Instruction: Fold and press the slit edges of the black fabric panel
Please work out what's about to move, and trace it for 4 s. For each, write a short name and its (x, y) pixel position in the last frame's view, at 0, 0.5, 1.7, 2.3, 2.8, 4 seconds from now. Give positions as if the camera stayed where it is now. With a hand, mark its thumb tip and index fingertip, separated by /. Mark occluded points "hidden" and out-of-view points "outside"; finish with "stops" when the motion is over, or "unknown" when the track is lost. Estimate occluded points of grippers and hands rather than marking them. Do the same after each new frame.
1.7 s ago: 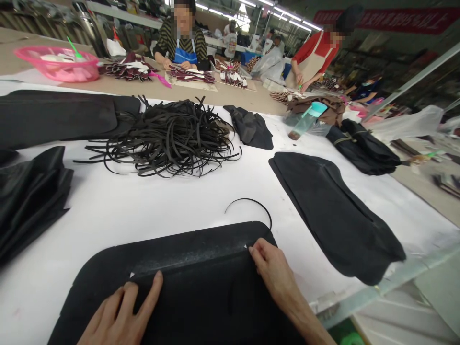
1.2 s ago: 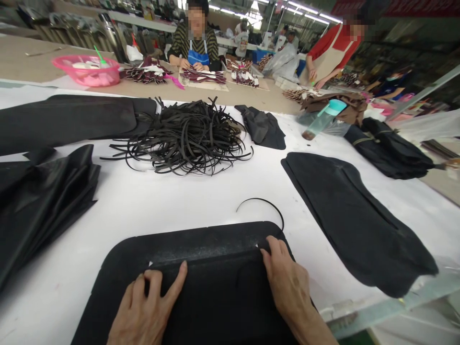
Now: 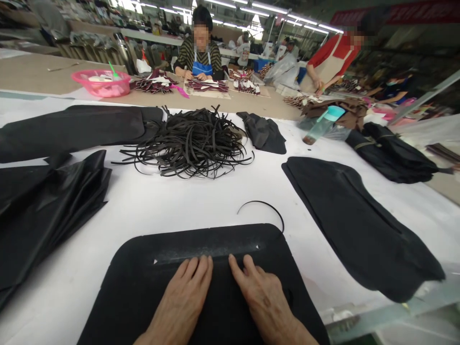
black fabric panel with slit: (206, 292) (207, 291) (201, 294) (202, 291) (208, 286) (209, 281)
left hand: (195, 283)/(212, 261) (132, 301)/(156, 274) (147, 261)/(151, 266) (147, 255)/(146, 263) (147, 256)/(147, 259) (148, 277)/(180, 254)
right hand: (255, 279)/(231, 257) (281, 272)/(268, 255) (257, 244)/(263, 258) (257, 238)/(264, 250) (257, 236)/(265, 248) (261, 239)/(265, 248)

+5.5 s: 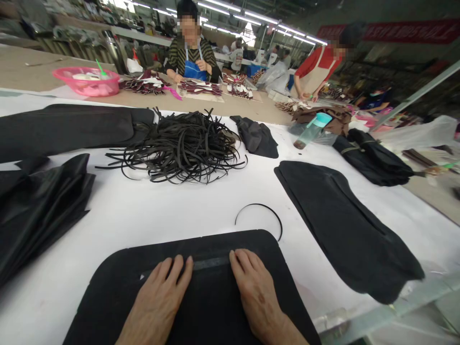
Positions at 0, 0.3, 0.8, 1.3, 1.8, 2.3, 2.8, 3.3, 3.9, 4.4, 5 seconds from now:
black fabric panel with slit: (198, 297) (199, 299) (201, 298) (200, 303) (193, 308) (197, 321) (199, 323) (198, 314) (200, 312) (191, 319) (195, 312)
thin curved black strip: (264, 205) (264, 205) (262, 203) (239, 176) (232, 175) stops
left hand: (164, 285)/(191, 260) (114, 305)/(144, 273) (116, 311)/(139, 282) (182, 317)/(205, 296) (192, 327)/(210, 297) (182, 316)/(208, 292) (213, 279)/(220, 287) (214, 278)/(220, 283) (177, 286)/(187, 286) (152, 284)/(166, 278) (175, 277)/(185, 276)
right hand: (242, 271)/(229, 252) (268, 263)/(254, 248) (270, 211)/(268, 205) (252, 184)/(248, 168) (210, 244)/(214, 243) (224, 237)/(218, 236) (225, 232)/(226, 243) (249, 266)/(235, 259) (250, 268)/(246, 274) (212, 275)/(204, 277) (200, 275)/(195, 275)

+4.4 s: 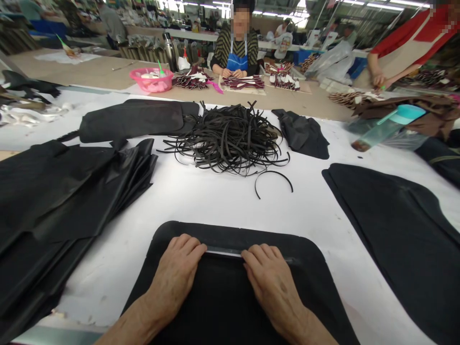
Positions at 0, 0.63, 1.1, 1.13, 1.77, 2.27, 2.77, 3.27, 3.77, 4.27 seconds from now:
black fabric panel with slit: (230, 292) (234, 288) (233, 286) (233, 286) (234, 289) (238, 286) (234, 282) (228, 291) (231, 291) (232, 284)
left hand: (198, 253)/(208, 251) (216, 253)/(224, 255) (220, 259)/(226, 256) (219, 260)/(226, 256) (210, 269)/(227, 259) (175, 268)/(202, 261) (161, 270)/(193, 253) (155, 259)/(180, 248) (187, 254)/(201, 252) (192, 251)/(203, 246)
right hand: (249, 262)/(242, 261) (238, 258)/(233, 256) (239, 261)/(233, 257) (240, 261)/(233, 257) (252, 270)/(242, 261) (297, 276)/(280, 262) (305, 281)/(287, 258) (313, 280)/(290, 260) (253, 260)/(248, 261) (220, 253)/(213, 251)

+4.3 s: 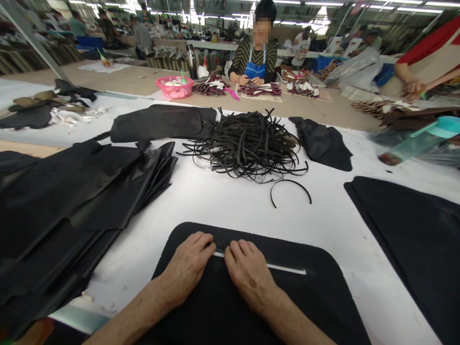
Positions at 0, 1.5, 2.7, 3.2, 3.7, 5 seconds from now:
black fabric panel with slit: (246, 292) (243, 291) hidden hidden (231, 284) (250, 291)
left hand: (207, 253)/(218, 250) (207, 239)/(210, 246) unknown
right hand: (234, 259)/(227, 256) (272, 253)/(268, 263) unknown

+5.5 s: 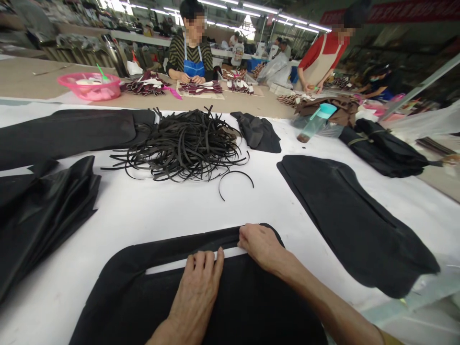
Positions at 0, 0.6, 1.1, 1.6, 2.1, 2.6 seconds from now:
black fabric panel with slit: (203, 295) (202, 293) (201, 293) (201, 293) (203, 300) (186, 309)
left hand: (205, 273)/(221, 249) (214, 267)/(233, 247) (212, 267)/(235, 247) (218, 261)/(244, 244) (213, 276)/(220, 248) (145, 318)/(163, 283)
right hand: (244, 241)/(245, 247) (256, 235)/(255, 237) (252, 241)/(255, 244) (266, 232)/(262, 232) (258, 264)/(239, 249) (202, 267)/(200, 272)

